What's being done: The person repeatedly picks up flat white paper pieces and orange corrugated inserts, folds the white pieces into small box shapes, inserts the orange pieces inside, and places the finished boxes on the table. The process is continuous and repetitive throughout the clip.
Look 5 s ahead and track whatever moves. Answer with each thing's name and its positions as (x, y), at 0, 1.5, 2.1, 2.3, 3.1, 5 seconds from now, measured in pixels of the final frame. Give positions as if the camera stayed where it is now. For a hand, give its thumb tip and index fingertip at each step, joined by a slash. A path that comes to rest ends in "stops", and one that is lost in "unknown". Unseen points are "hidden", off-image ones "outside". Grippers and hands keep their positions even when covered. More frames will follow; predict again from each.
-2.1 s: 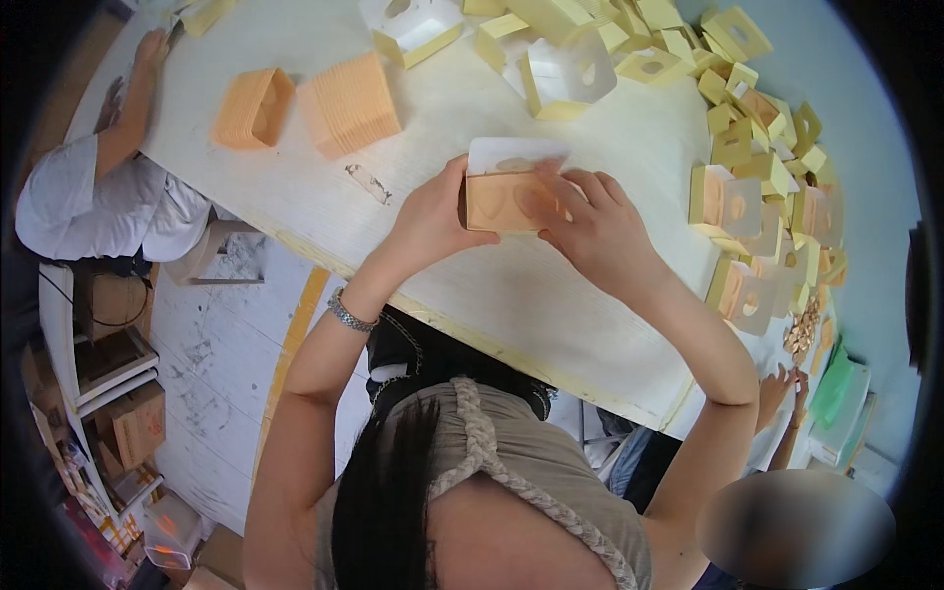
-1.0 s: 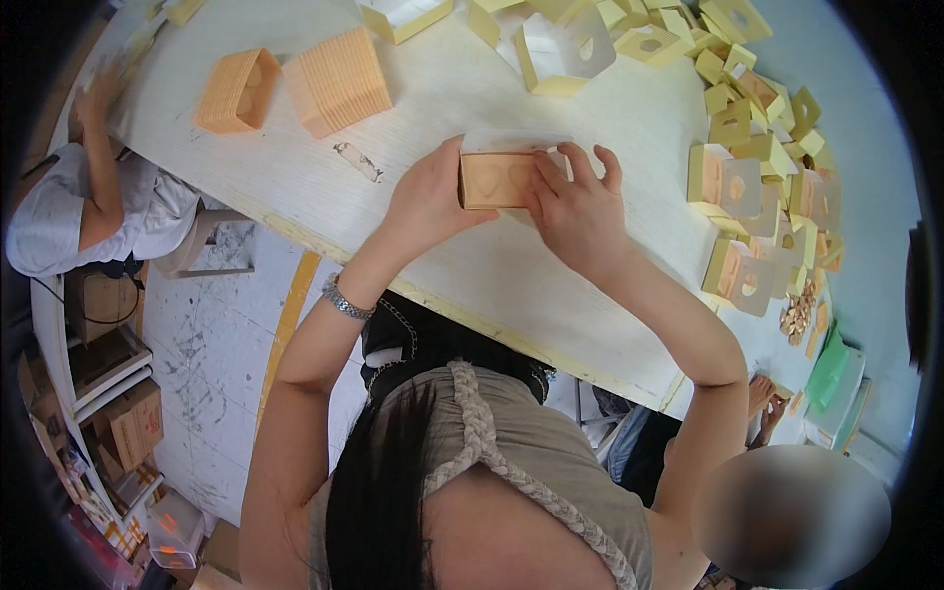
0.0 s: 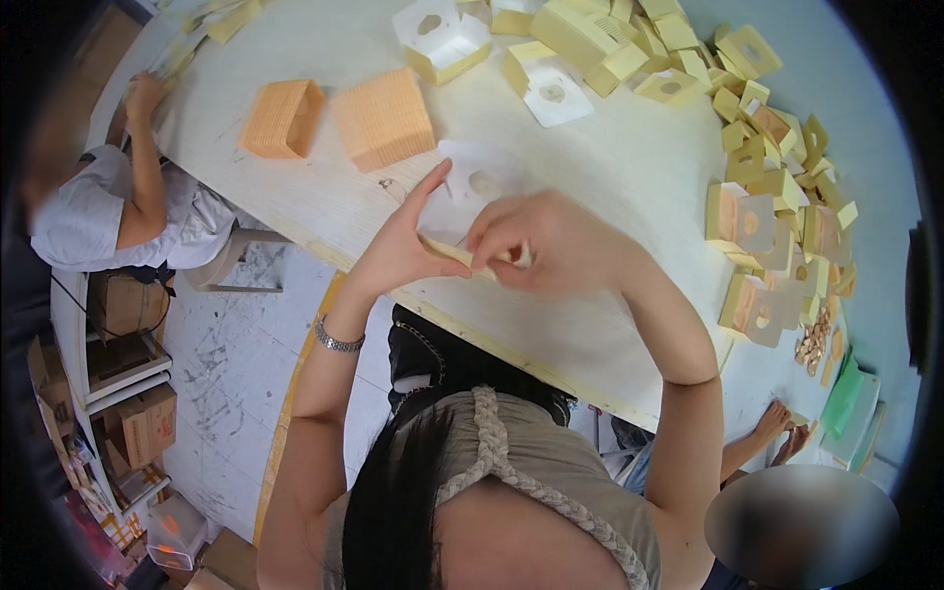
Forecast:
yellow and white paper box: (472, 209) (509, 186) (529, 191) (528, 191) (523, 200) (522, 210)
orange insert: hidden (583, 288) (521, 217) stops
left hand: (467, 259)/(442, 165) (503, 231)/(459, 148) (517, 256)/(487, 172) (516, 253)/(490, 173) (510, 252)/(483, 183) (508, 248)/(496, 181)
right hand: (500, 244)/(484, 233) (603, 314)/(598, 263) (531, 242)/(514, 214) (529, 244)/(516, 210) (573, 228)/(573, 212) (523, 253)/(538, 223)

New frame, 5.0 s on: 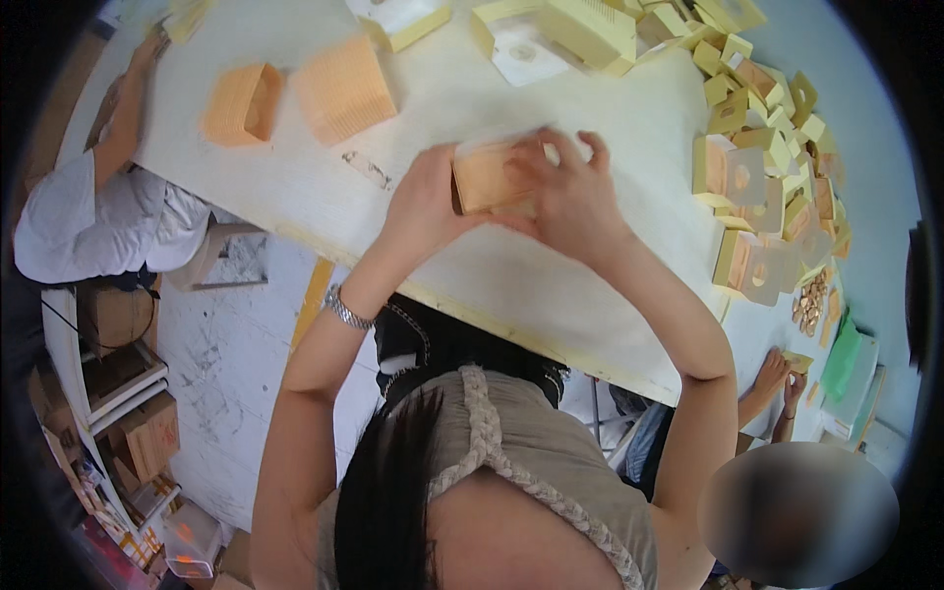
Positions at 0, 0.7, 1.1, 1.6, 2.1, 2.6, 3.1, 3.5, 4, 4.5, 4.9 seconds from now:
yellow and white paper box: (518, 41) (433, 150) (411, 202) (384, 178) (490, 152) (510, 160) (513, 163) (518, 169) (518, 185) (517, 170) (523, 169)
orange insert: hidden hidden hidden (496, 95) (563, 216) (507, 183) (509, 184) (514, 188) stops
stack of orange corrugated inserts: (345, 88) (345, 88) (327, 98) stops
left hand: (485, 211)/(465, 143) (442, 204)/(393, 119) (418, 245)/(383, 190) (403, 228)/(348, 172) (484, 205)/(440, 127) (492, 223)/(464, 137) (495, 223)/(470, 145) (495, 223)/(473, 143) stops
right hand: (500, 215)/(513, 182) (460, 209)/(461, 175) (363, 85)/(368, 81) (508, 74)/(494, 74) (582, 249)/(564, 213) (551, 208)/(531, 179) (551, 215)/(544, 194) (552, 187)/(544, 172) (534, 233)/(528, 196) (510, 221)/(490, 201) (518, 234)/(494, 216)

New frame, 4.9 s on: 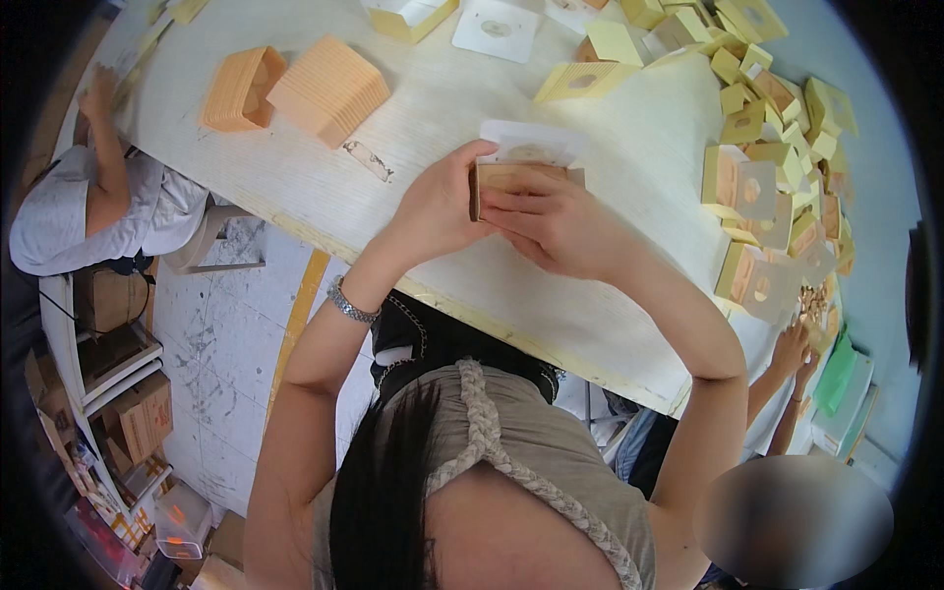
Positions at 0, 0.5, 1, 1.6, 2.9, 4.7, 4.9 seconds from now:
yellow and white paper box: (411, 15) (411, 15) (411, 15) (411, 15) (524, 229) (508, 162) (503, 157)
left hand: (499, 223)/(484, 145) (502, 221)/(480, 150) (498, 221)/(486, 143) (513, 219)/(497, 146) (496, 276)/(498, 178) (498, 227)/(474, 138) (498, 223)/(471, 133)
right hand: (519, 238)/(495, 217) (557, 242)/(552, 218) (570, 204)/(576, 204) (562, 225)/(564, 220) (510, 186)/(490, 174) (539, 215)/(508, 193) (536, 208)/(510, 185)

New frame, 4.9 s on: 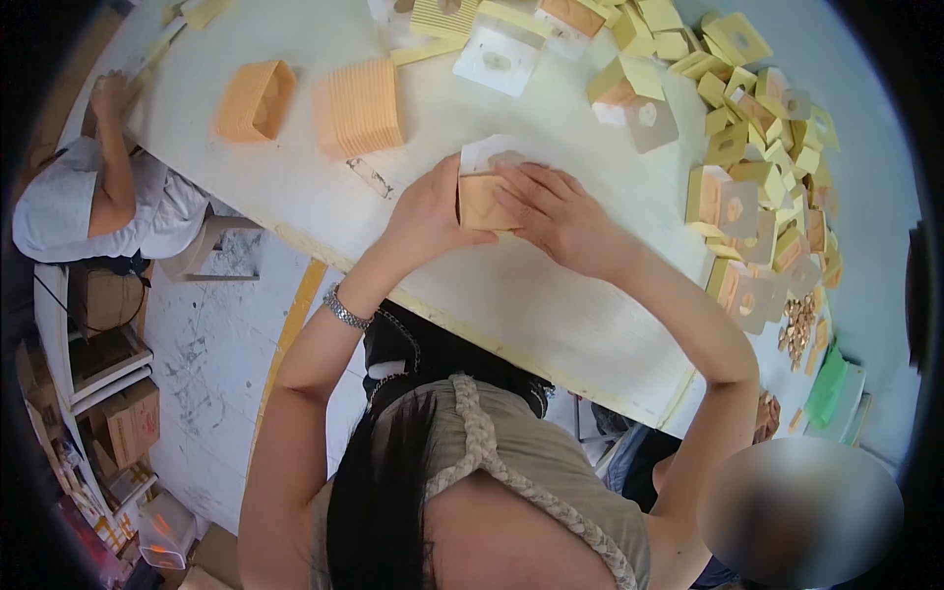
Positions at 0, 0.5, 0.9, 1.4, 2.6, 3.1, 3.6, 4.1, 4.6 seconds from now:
yellow box with orange insert: (572, 19) (572, 19) (572, 19) (572, 19) (572, 19) (578, 40) (774, 70) (785, 97) hidden
left hand: (491, 241)/(467, 155) (494, 240)/(467, 167) (493, 242)/(463, 174) (495, 238)/(469, 164) (470, 207)/(434, 139) (451, 208)/(429, 154) (447, 211)/(436, 162) (458, 214)/(456, 177) (458, 212)/(455, 178)
right hand: (527, 226)/(503, 203) (537, 227)/(530, 212) (557, 194)/(546, 179) (539, 237)/(537, 211) (582, 38)/(600, 54) (605, 42)/(602, 60) (713, 77)/(721, 77) (752, 121)/(759, 124) (675, 36)/(681, 45)

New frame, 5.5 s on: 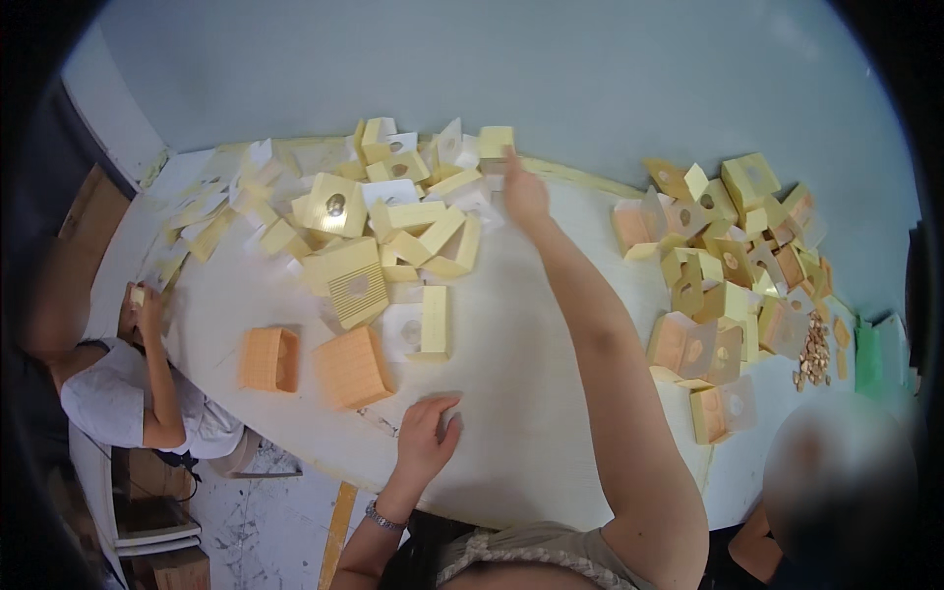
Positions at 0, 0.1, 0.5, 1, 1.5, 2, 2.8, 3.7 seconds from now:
yellow and white paper box: (497, 152) (525, 161) (475, 449) (409, 430) (386, 388) (478, 416) (472, 425) (474, 418)
orange insert: hidden hidden hidden hidden (433, 312) (555, 395) (558, 388) (581, 458)
yellow and white paper box: hidden hidden hidden hidden hidden (478, 389) (424, 355) (424, 355)
left hand: (458, 422)/(453, 399) (460, 421)/(451, 395) (483, 466)/(438, 410) (423, 470)/(382, 434) (402, 430)/(354, 387) (477, 453)/(421, 380) (475, 462)/(427, 395) (475, 455)/(433, 387)
right hand: (513, 178)/(518, 146) (545, 169)/(554, 146) (440, 417)/(434, 409) (365, 372)/(381, 371) (432, 326)/(446, 324) (512, 438)/(514, 427) (556, 403)/(561, 386) (610, 465)/(584, 426)

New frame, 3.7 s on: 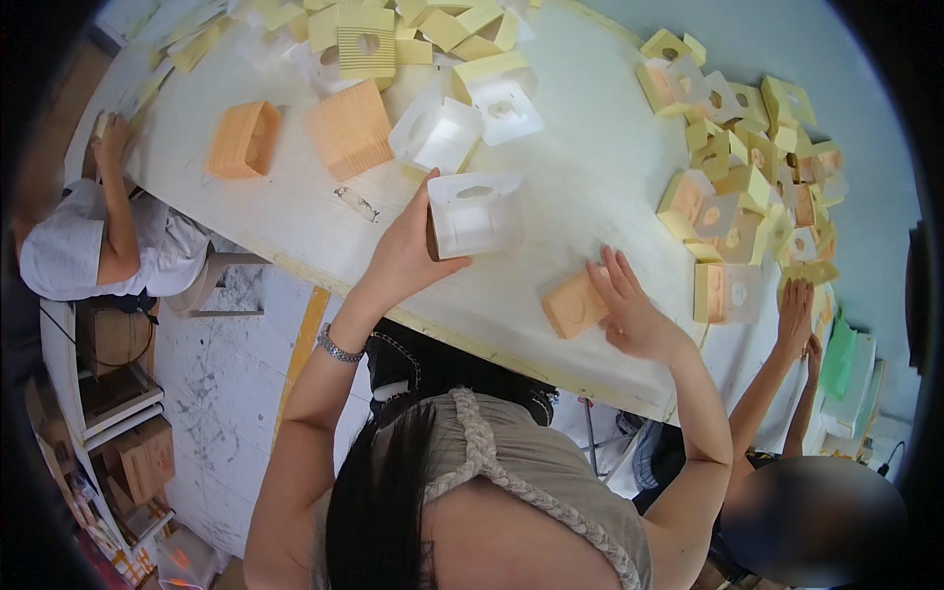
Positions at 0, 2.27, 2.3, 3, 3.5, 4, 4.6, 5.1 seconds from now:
yellow and white paper box: (475, 215) (488, 209) (489, 210) (469, 196) (474, 189) (490, 210) stops
orange insert: (577, 302) (484, 234) (483, 235) (466, 227) (474, 221) (489, 235) stops
left hand: (468, 263)/(435, 171) (472, 271)/(447, 179) (473, 271)/(449, 182) (476, 270)/(432, 178) (476, 270)/(431, 182) (474, 272)/(451, 190) (470, 268)/(454, 201) (469, 270)/(453, 205)
right hand: (606, 319)/(590, 263) (518, 263)/(503, 235) (514, 264)/(500, 236) (497, 258)/(479, 224) (499, 248)/(477, 221) (535, 265)/(512, 241) (538, 262)/(524, 222) (534, 259)/(532, 239)

